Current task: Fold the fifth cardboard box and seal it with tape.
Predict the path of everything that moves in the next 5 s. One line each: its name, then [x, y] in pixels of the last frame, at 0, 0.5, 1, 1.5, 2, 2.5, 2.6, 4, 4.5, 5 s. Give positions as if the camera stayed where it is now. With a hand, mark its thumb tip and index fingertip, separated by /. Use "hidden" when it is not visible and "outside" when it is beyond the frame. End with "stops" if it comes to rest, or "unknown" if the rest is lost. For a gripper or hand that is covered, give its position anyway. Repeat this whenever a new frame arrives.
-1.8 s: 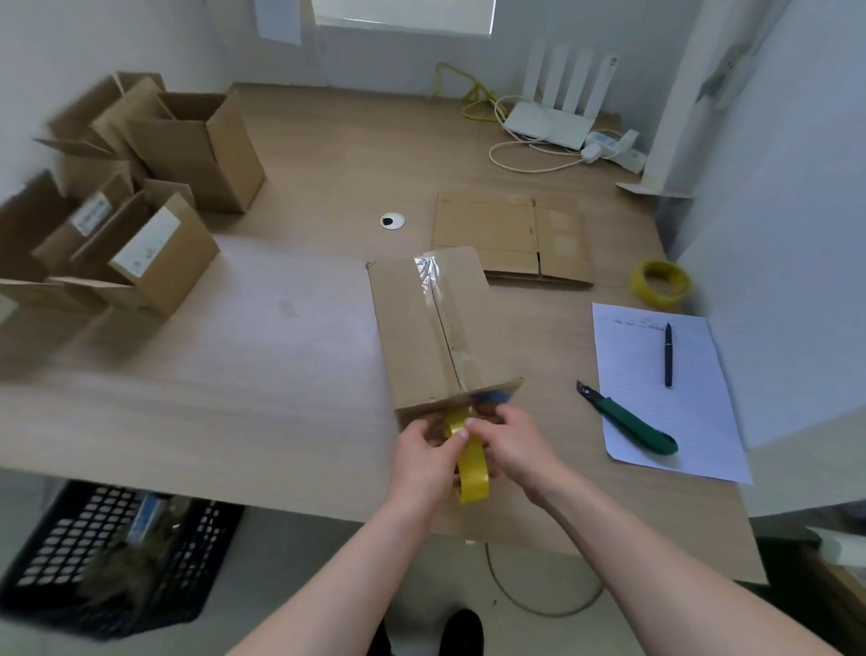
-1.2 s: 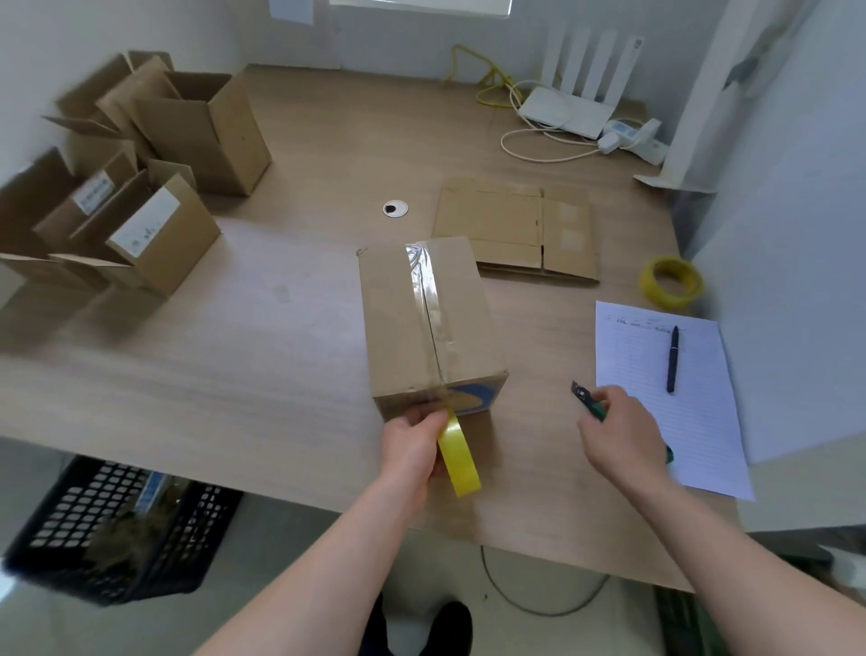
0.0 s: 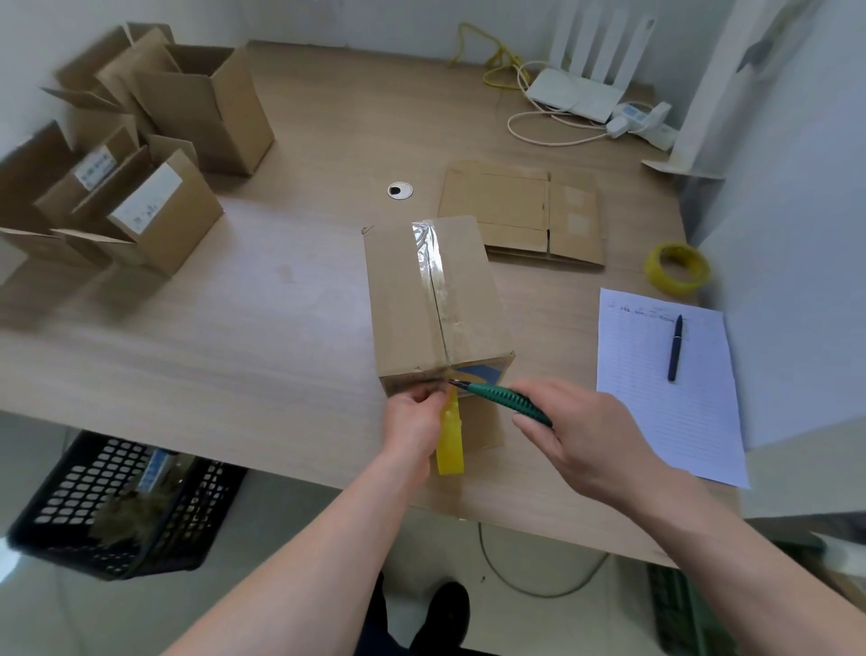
cardboard box with blue print: [436, 306] [436, 306] [436, 306] [427, 292] [421, 293] [443, 310] stops
yellow tape roll: [449, 434] [431, 467] [437, 453] [402, 417] [358, 369] hidden hidden [375, 455] [352, 434] [462, 467]
green utility knife: [507, 399] [516, 390] [626, 388] [591, 376] stops
left hand: [448, 387]/[453, 387] [442, 399]/[445, 420] [461, 413]/[464, 419] [411, 405]/[419, 413] [365, 360]/[358, 373] [373, 365]/[381, 366] [373, 365]/[379, 370] [371, 441]/[381, 450] [367, 400]/[383, 403] [452, 427]/[475, 400]
right hand: [517, 412]/[505, 388] [532, 398]/[522, 399] [589, 430]/[609, 401] [415, 352]/[432, 300] [399, 284]/[428, 289] [423, 237]/[449, 245] [420, 237]/[449, 243] [438, 388]/[447, 360] [448, 366]/[456, 358] [464, 426]/[446, 408]

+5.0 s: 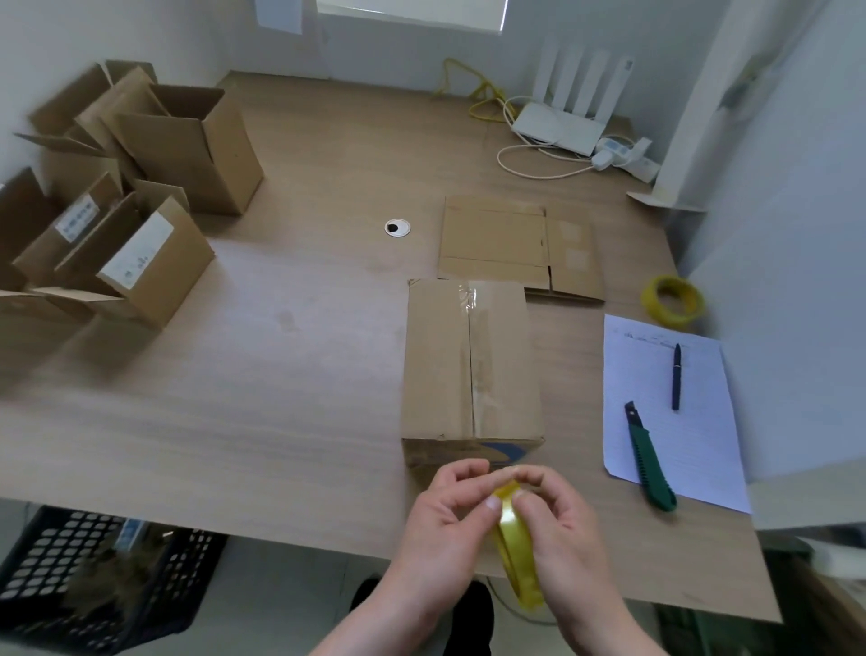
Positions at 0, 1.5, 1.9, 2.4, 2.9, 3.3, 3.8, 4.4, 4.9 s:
yellow tape roll: [516, 548] [588, 509] [579, 445] [565, 433] [555, 434] [557, 430] stops
left hand: [498, 501]/[523, 475] [464, 480]/[471, 504] [420, 447]/[427, 457] [414, 442]/[416, 435] [411, 433]/[411, 433] [407, 430]/[392, 446] [406, 428]/[407, 427] [480, 435]/[499, 389] [488, 444]/[479, 396]
right hand: [509, 498]/[494, 485] [567, 534]/[550, 449] [550, 451]/[542, 398] [533, 440]/[528, 395] [527, 429]/[527, 399] [528, 427]/[532, 413] [524, 424]/[536, 417] [525, 434]/[540, 421] [529, 446]/[527, 417]

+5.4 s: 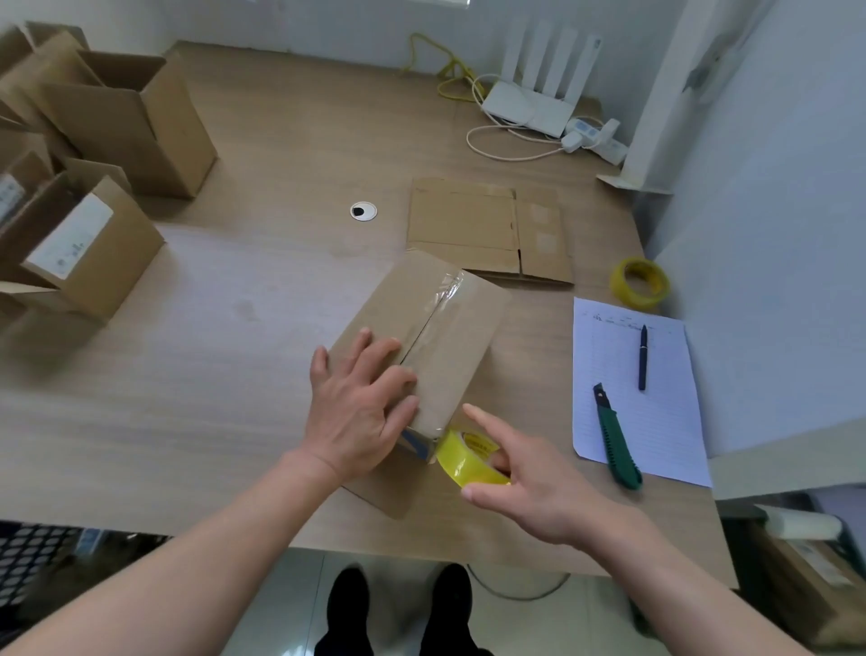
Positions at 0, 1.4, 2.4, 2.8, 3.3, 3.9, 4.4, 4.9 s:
cardboard box with blue print: [417, 352] [441, 346] [441, 346] [441, 346] [441, 346] [441, 346] [406, 346] [366, 318]
yellow tape roll: [472, 460] [464, 487] [447, 503] [436, 512] [451, 547] [400, 493] [329, 429] [250, 348]
green utility knife: [616, 438] [608, 416] [470, 434] [455, 422] [476, 417] [601, 433] stops
left hand: [412, 397]/[407, 382] [429, 447]/[439, 455] [440, 444]/[443, 458] [437, 465]/[438, 459] [447, 498]/[435, 503] [422, 454]/[417, 453] [323, 382]/[317, 390] [283, 312]/[262, 312]
right hand: [461, 488]/[462, 397] [587, 426]/[605, 404] [484, 431]/[471, 425] [466, 415]/[455, 413] [492, 399]/[483, 403] [568, 378]/[591, 347] [435, 373]/[481, 334] [355, 346]/[426, 313]

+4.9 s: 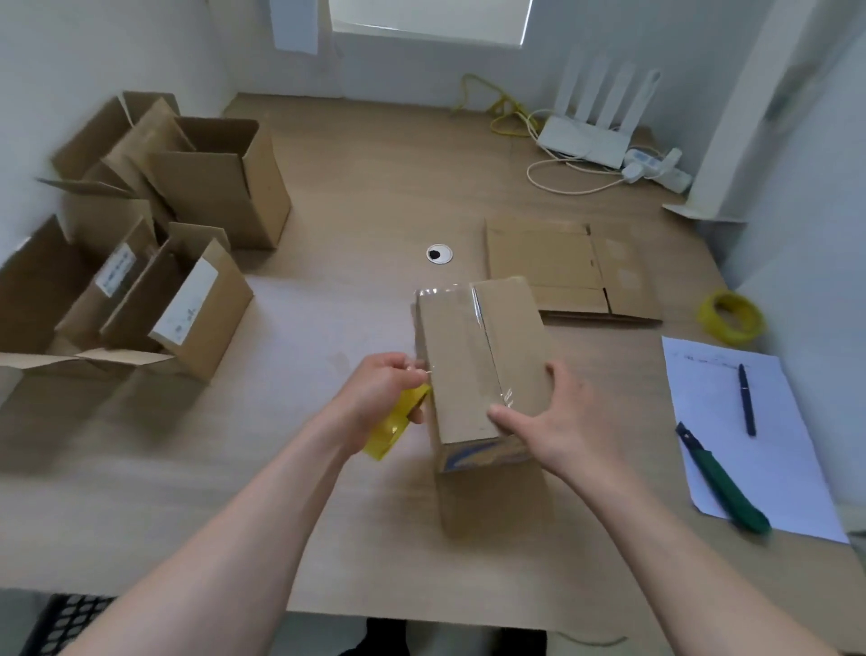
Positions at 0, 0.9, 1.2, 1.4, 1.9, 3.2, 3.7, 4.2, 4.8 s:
yellow tape roll: [395, 419] [478, 465] [560, 467] [577, 472] [592, 471] [598, 436] [587, 426] [586, 413] [566, 417]
left hand: [420, 379]/[408, 382] [487, 402]/[504, 407] [519, 399]/[548, 395] [522, 414]/[532, 392] [545, 414]/[540, 412] [432, 437]/[437, 429] [426, 426]/[425, 420] [420, 422]/[423, 417] [444, 409]/[435, 390]
right hand: [493, 411]/[548, 367] [480, 401]/[485, 403] [520, 414]/[536, 416] [539, 405]/[555, 422] [547, 428]/[562, 437] [571, 444]/[565, 403] [554, 437]/[552, 391] [547, 441]/[543, 395] [542, 414]/[544, 401]

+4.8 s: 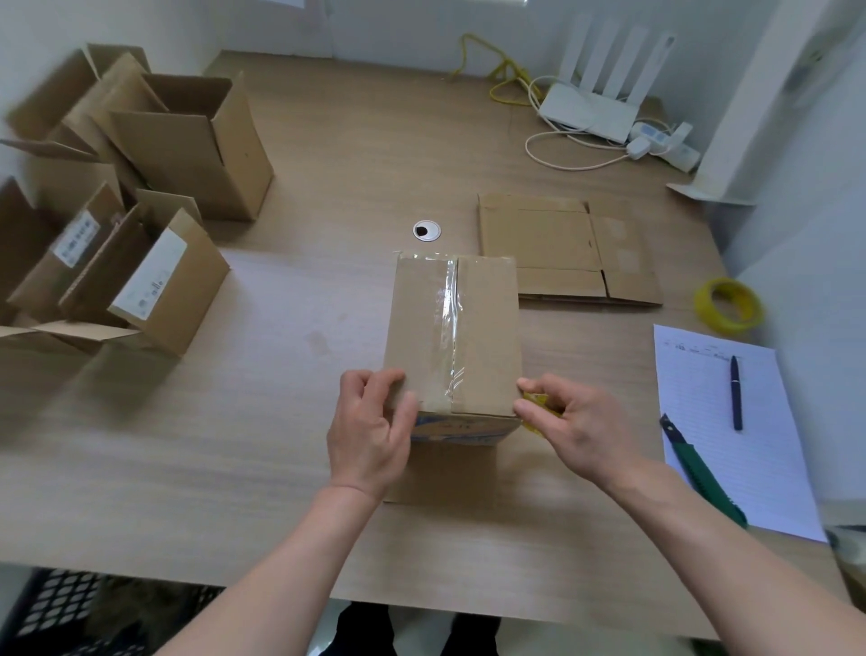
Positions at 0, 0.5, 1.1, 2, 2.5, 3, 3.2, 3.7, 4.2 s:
cardboard box with blue print: [452, 349] [452, 348] [477, 351] [471, 339] stops
yellow tape roll: [540, 407] [543, 407] [530, 450] [559, 499] [544, 485] [543, 488] [540, 492] [533, 515] [542, 532]
green utility knife: [701, 472] [701, 472] [701, 472] [701, 472] [695, 464] [607, 452] [572, 450] [542, 431] [685, 448]
left hand: [412, 396]/[404, 376] [435, 420]/[395, 375] [398, 369]/[386, 336] [503, 442]/[512, 436] [496, 434]/[503, 432] [494, 432]/[502, 433] [493, 432]/[501, 433] [496, 454]/[502, 457] [520, 468]/[522, 472]
right hand: [516, 403]/[519, 390] [505, 421]/[520, 394] [489, 441]/[497, 406] [549, 414]/[521, 400] [711, 497]/[707, 473] [615, 461]/[579, 433] [578, 446]/[538, 417] [565, 430]/[527, 411] [702, 485]/[683, 471]

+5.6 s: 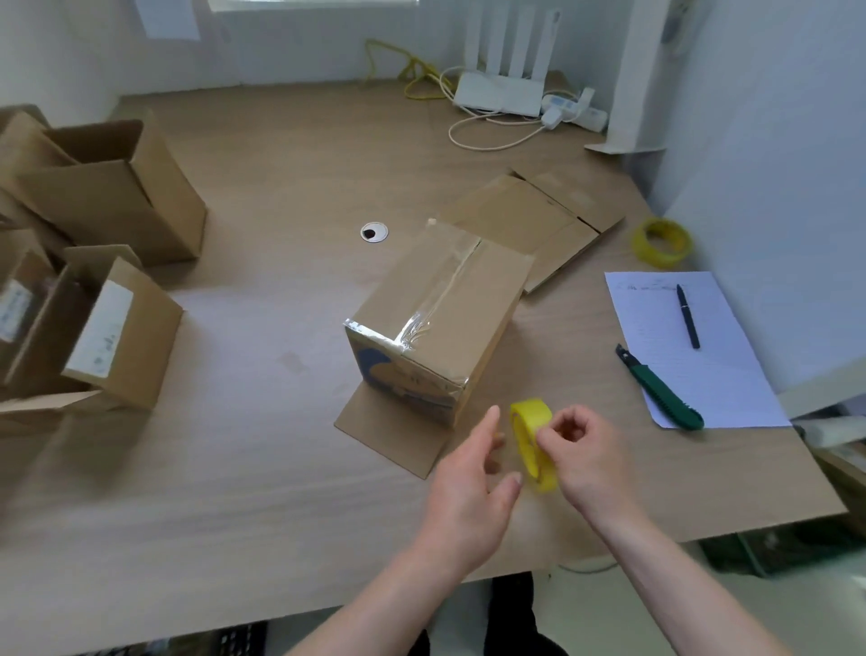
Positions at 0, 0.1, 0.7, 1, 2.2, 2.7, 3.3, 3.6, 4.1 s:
cardboard box with blue print: [436, 319] [436, 319] [455, 327] [451, 327] [470, 301] [474, 407] [478, 398] [467, 385] [305, 265]
yellow tape roll: [534, 444] [582, 416] [629, 455] [629, 455] [629, 455] [629, 455] [629, 455] [629, 455] hidden
left hand: [518, 473]/[501, 404] [464, 435]/[459, 387] [388, 368]/[403, 333] [375, 361]/[392, 327] [318, 268]/[378, 318] [454, 362]/[423, 374] [513, 451]/[423, 359] [420, 429]/[454, 386] [187, 222]/[211, 204]
right hand: [538, 434]/[546, 428] [571, 436]/[579, 415] [466, 402]/[468, 371] [477, 395]/[473, 366] [603, 291]/[551, 332] [535, 325]/[530, 351] [476, 377]/[521, 312] [462, 375]/[513, 301] [345, 194]/[355, 218]

